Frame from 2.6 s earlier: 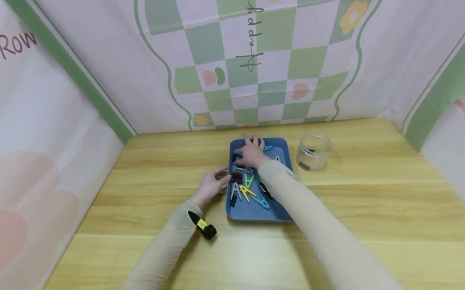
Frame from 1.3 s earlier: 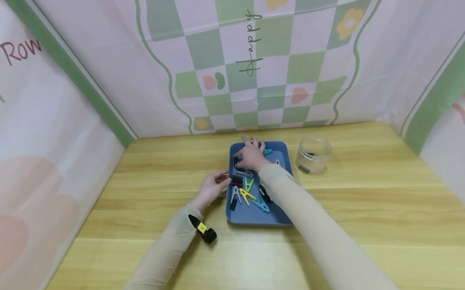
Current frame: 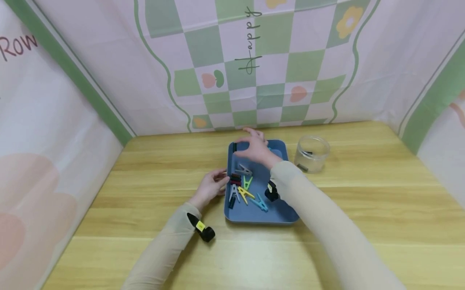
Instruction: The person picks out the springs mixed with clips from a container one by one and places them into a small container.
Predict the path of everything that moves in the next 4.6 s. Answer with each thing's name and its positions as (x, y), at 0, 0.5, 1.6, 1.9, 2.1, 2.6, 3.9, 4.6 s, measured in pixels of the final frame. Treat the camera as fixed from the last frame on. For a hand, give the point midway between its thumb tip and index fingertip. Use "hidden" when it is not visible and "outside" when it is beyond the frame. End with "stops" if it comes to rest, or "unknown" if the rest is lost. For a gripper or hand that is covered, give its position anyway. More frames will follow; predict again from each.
small black spring: (235, 147) (239, 146) (247, 149) (251, 151) (253, 152) (259, 153) (283, 159) (294, 155)
right hand: (244, 148) (248, 147) (256, 151) (260, 152) (262, 153) (269, 155) (293, 160) (304, 156)

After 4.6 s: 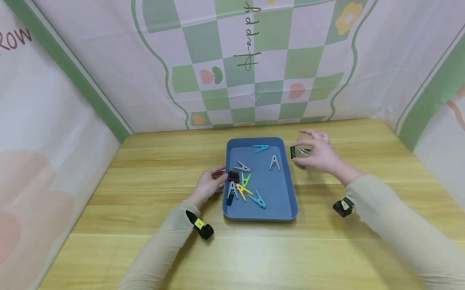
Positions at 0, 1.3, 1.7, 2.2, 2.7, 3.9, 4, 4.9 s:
small black spring: (293, 152) (316, 138) (316, 140) (314, 142) (310, 158) (310, 158) (310, 158) hidden
right hand: (302, 154) (326, 139) (326, 141) (324, 143) (324, 143) (319, 140) (318, 140) (298, 146)

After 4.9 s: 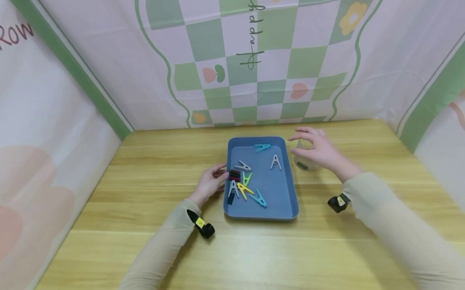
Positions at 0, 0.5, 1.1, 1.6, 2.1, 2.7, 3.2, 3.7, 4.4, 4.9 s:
right hand: (300, 146) (279, 149) (256, 157) (250, 157) (248, 159) (246, 167) stops

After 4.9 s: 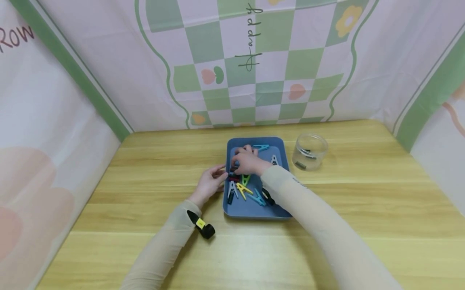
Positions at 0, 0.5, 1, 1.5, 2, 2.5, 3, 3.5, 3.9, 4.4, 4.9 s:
small dark brown spring: (232, 171) (232, 170) (232, 169) (233, 166) (234, 163) (234, 162) (235, 160) (239, 157) (246, 152) (259, 149) (272, 149)
right hand: (243, 170) (244, 170) (243, 169) (244, 167) (245, 165) (245, 164) (246, 163) (250, 160) (257, 154) (269, 152) (283, 151)

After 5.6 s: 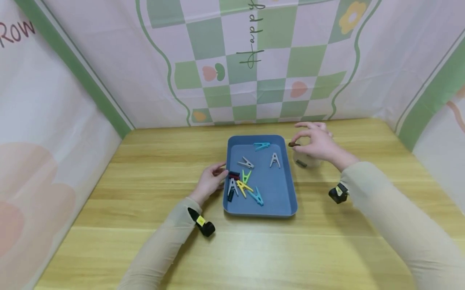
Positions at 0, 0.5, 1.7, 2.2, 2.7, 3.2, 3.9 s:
small dark brown spring: (292, 144) (301, 140) (312, 142) hidden hidden hidden hidden
right hand: (303, 146) (310, 143) (322, 144) (322, 145) (320, 142) (316, 140) (312, 137)

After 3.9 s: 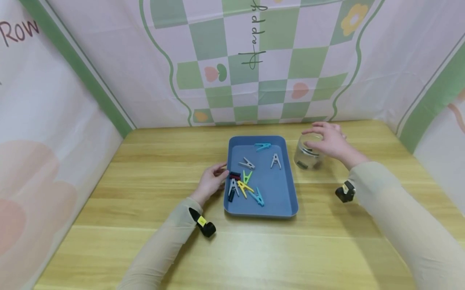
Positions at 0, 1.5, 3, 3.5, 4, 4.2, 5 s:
right hand: (313, 138) (260, 155) (250, 171) stops

